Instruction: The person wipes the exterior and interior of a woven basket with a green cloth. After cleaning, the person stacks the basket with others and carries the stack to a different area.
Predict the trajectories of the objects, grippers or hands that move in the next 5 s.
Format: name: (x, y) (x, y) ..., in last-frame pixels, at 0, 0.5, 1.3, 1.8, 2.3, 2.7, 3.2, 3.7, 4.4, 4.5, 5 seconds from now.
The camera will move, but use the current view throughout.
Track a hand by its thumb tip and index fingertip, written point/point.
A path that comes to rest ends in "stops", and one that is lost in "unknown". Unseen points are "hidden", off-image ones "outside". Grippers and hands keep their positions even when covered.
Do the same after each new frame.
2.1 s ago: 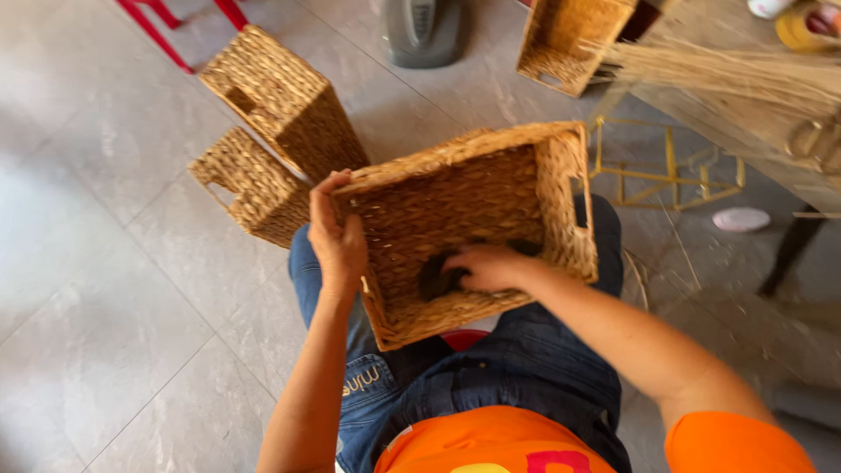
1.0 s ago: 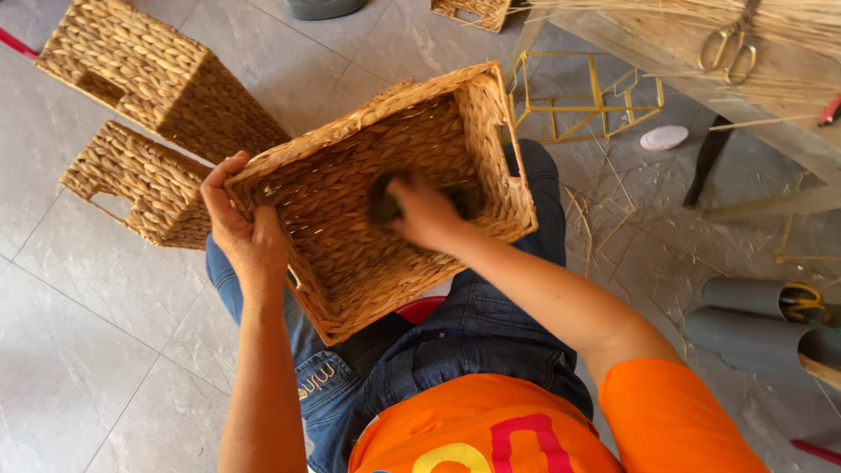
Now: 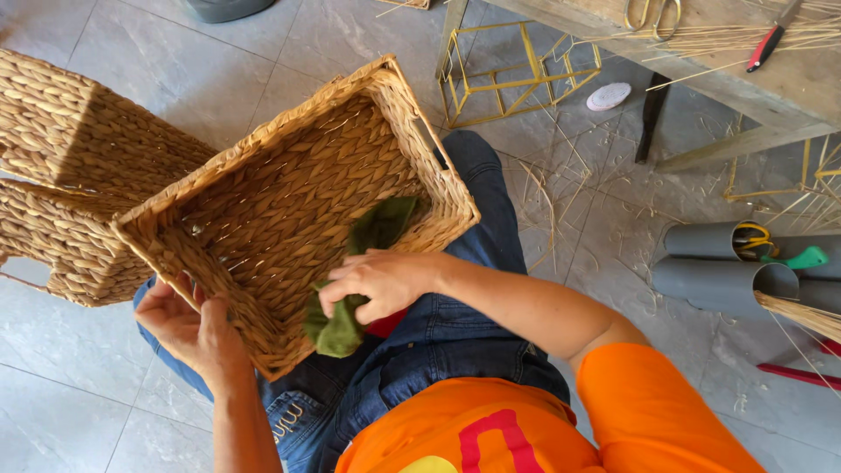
medium woven basket: (300, 214) (307, 213) (286, 225) (250, 220) (142, 222) (89, 274) (73, 334) (70, 322) (68, 315) (64, 316) (11, 361)
green cloth: (350, 296) (342, 296) (468, 115) hidden hidden hidden hidden hidden hidden hidden hidden
large woven basket: hidden hidden hidden (328, 182) (328, 182) (328, 182) (310, 185) (291, 181) (292, 186) (294, 187) (288, 173)
left hand: (217, 294)/(172, 283) (216, 291)/(207, 270) (219, 299)/(197, 299) (174, 278)/(148, 271) (55, 349)/(36, 337) (34, 417)/outside (54, 427)/(12, 453) (59, 413)/(14, 434) (53, 412)/(6, 437) (53, 416)/(8, 443) outside
right hand: (363, 322)/(336, 316) (348, 344)/(327, 346) (521, 113)/(520, 78) unknown

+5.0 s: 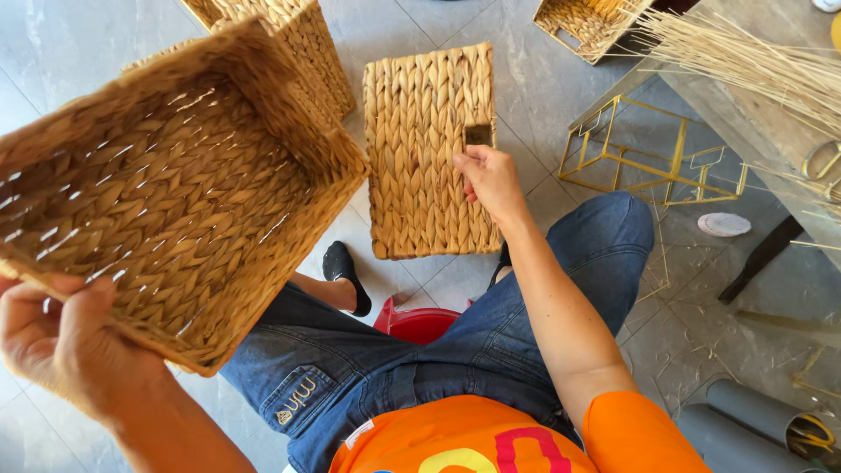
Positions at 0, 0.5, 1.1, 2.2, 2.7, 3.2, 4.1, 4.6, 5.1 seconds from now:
medium woven basket: (171, 197) (148, 177) (264, 193) (306, 190) (298, 193) (300, 192) (304, 196) (343, 218) (360, 235)
large woven basket: (431, 151) (478, 134) (417, 162) (449, 176) (442, 180) (447, 175) (439, 166) (448, 167) (462, 164)
left hand: (109, 291)/(76, 295) (95, 226)/(75, 202) (336, 162)/(317, 170) (389, 185)/(367, 176) (379, 190)/(359, 178) (386, 189)/(365, 176) (397, 202)/(363, 171) (401, 203)/(407, 185) (146, 126)/(110, 126)
right hand: (458, 158)/(456, 155) (504, 132)/(505, 128) (386, 201)/(409, 157) (373, 307)/(365, 301) unknown

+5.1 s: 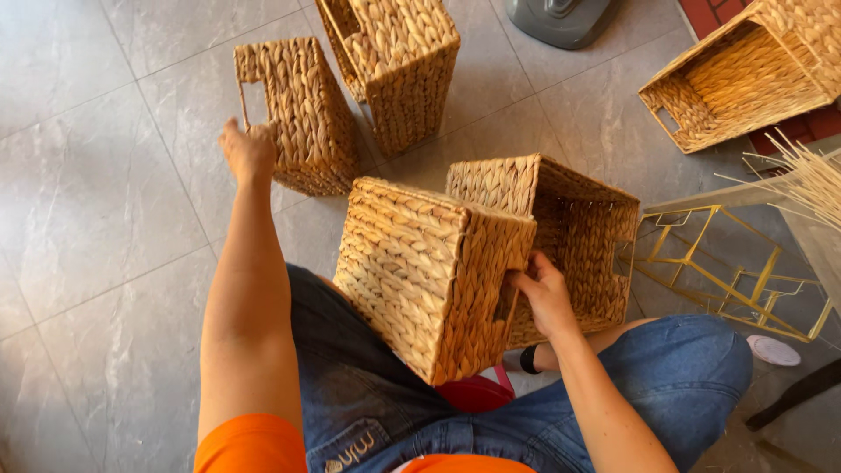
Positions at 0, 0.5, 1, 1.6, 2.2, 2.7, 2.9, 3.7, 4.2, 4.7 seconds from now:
medium woven basket: (434, 276) (430, 273) (431, 270) (420, 263) (417, 276) (420, 256) (414, 232) (452, 259) (452, 253) (373, 154)
large woven basket: (565, 243) (557, 238) (552, 231) (552, 235) (558, 244) (560, 244) (563, 232) (528, 172) (532, 165) (535, 67)
small woven basket: (296, 116) (316, 95) (298, 89) (268, 145) (175, 259) (207, 301) (207, 290) (246, 220) (208, 230) (37, 435)
medium woven basket: (392, 68) (392, 68) (391, 66) (329, 66) (238, 104) (209, 134) (210, 130) (245, 138) (246, 176) (112, 288)
left hand: (260, 117)/(224, 107) (286, 80)/(287, 76) (345, 30)/(298, 31) (289, 87)/(290, 87) (212, 144)/(212, 149) (193, 170)/(192, 177) (197, 166)/(194, 168) (236, 165)/(234, 163) (228, 192)/(219, 186) (43, 317)/(25, 317)
right hand: (512, 275)/(512, 257) (507, 277)/(507, 253) (508, 270)/(508, 247) (491, 265)/(491, 245) (488, 260)/(486, 235) (504, 243)/(498, 221) (511, 227)/(505, 205) (566, 259)/(559, 239) (561, 230)/(549, 214) (503, 132)/(491, 97)

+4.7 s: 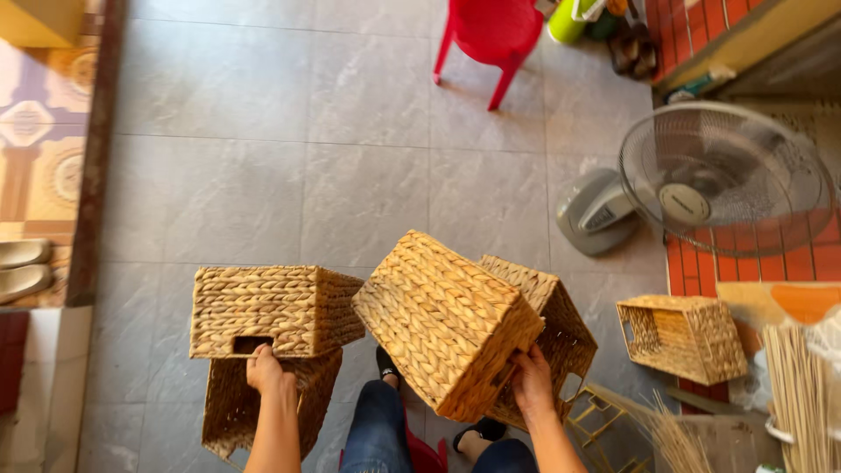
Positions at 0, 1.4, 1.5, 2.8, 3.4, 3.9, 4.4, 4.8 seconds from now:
medium woven basket: (447, 322) outside outside outside outside outside outside outside
large woven basket: (541, 328) outside outside outside outside outside outside outside
small woven basket: (263, 401) (53, 216) (48, 166) outside outside outside outside outside
medium woven basket: (273, 311) (174, 117) (175, 86) outside outside outside outside outside
left hand: (265, 333)/(259, 331) (153, 179)/(149, 174) (151, 144)/(148, 139) outside outside outside outside outside
right hand: (513, 350)/(516, 328) outside outside outside outside outside outside outside

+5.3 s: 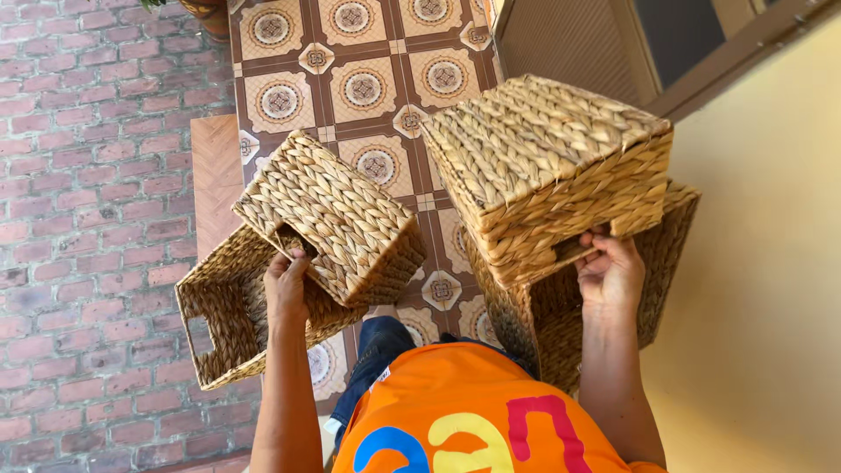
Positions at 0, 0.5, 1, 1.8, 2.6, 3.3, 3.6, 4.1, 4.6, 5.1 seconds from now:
medium woven basket: (549, 177) (482, 44) outside outside outside outside outside outside outside outside
large woven basket: (578, 289) (515, 174) (491, 83) outside outside outside outside outside outside outside
small woven basket: (250, 309) (197, 175) (209, 35) outside outside outside outside outside outside outside
medium woven basket: (331, 219) (300, 125) (307, 16) outside outside outside outside outside outside outside
left hand: (305, 256)/(302, 254) (273, 148)/(270, 144) (276, 40)/(276, 35) outside outside outside outside outside outside outside
right hand: (600, 241)/(611, 226) (533, 121)/(550, 104) (506, 22)/(516, 14) outside outside outside outside outside outside outside

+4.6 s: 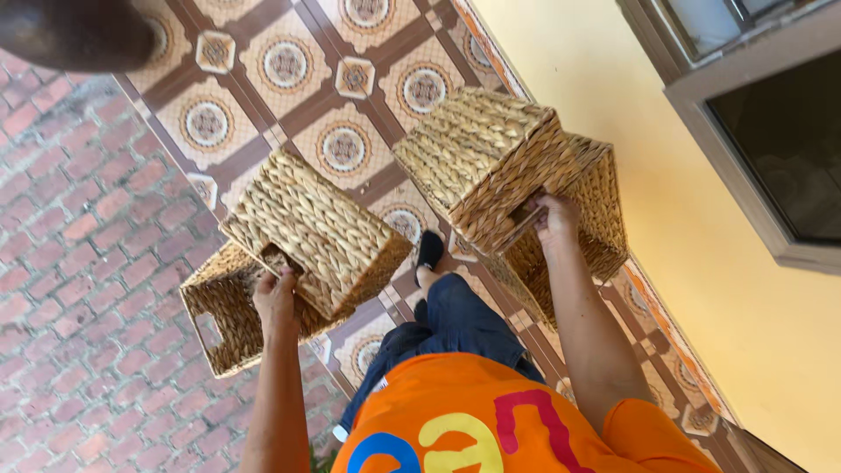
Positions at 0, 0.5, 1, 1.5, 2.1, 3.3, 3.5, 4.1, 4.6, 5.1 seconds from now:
medium woven basket: (484, 164) (442, 124) (398, 105) (362, 96) (347, 89) stops
large woven basket: (559, 230) (516, 192) (472, 155) (434, 147) (430, 148) (455, 132) (460, 128) (470, 118) stops
small woven basket: (243, 309) (232, 224) (236, 172) (261, 190) (280, 205) hidden hidden (280, 203) (279, 204) (289, 209)
medium woven basket: (315, 234) (310, 182) (304, 150) (295, 158) (296, 151) (297, 158) (298, 156) (295, 146) (295, 145) (303, 141)
left hand: (289, 265)/(288, 266) (279, 214)/(276, 208) (277, 170)/(275, 166) (278, 179)/(275, 170) (275, 165)/(268, 157) (259, 160)/(259, 154) (262, 158)/(262, 152) (273, 165)/(277, 156) (273, 162)/(274, 155) (282, 160)/(280, 155)
right hand: (540, 195)/(545, 191) (486, 163)/(491, 157) (442, 136)/(449, 135) (389, 115)/(395, 112) (412, 114)/(415, 103) (425, 169)/(428, 141) (443, 155)/(434, 137) (393, 104)/(396, 89) (333, 121)/(335, 116) (310, 208)/(302, 165)

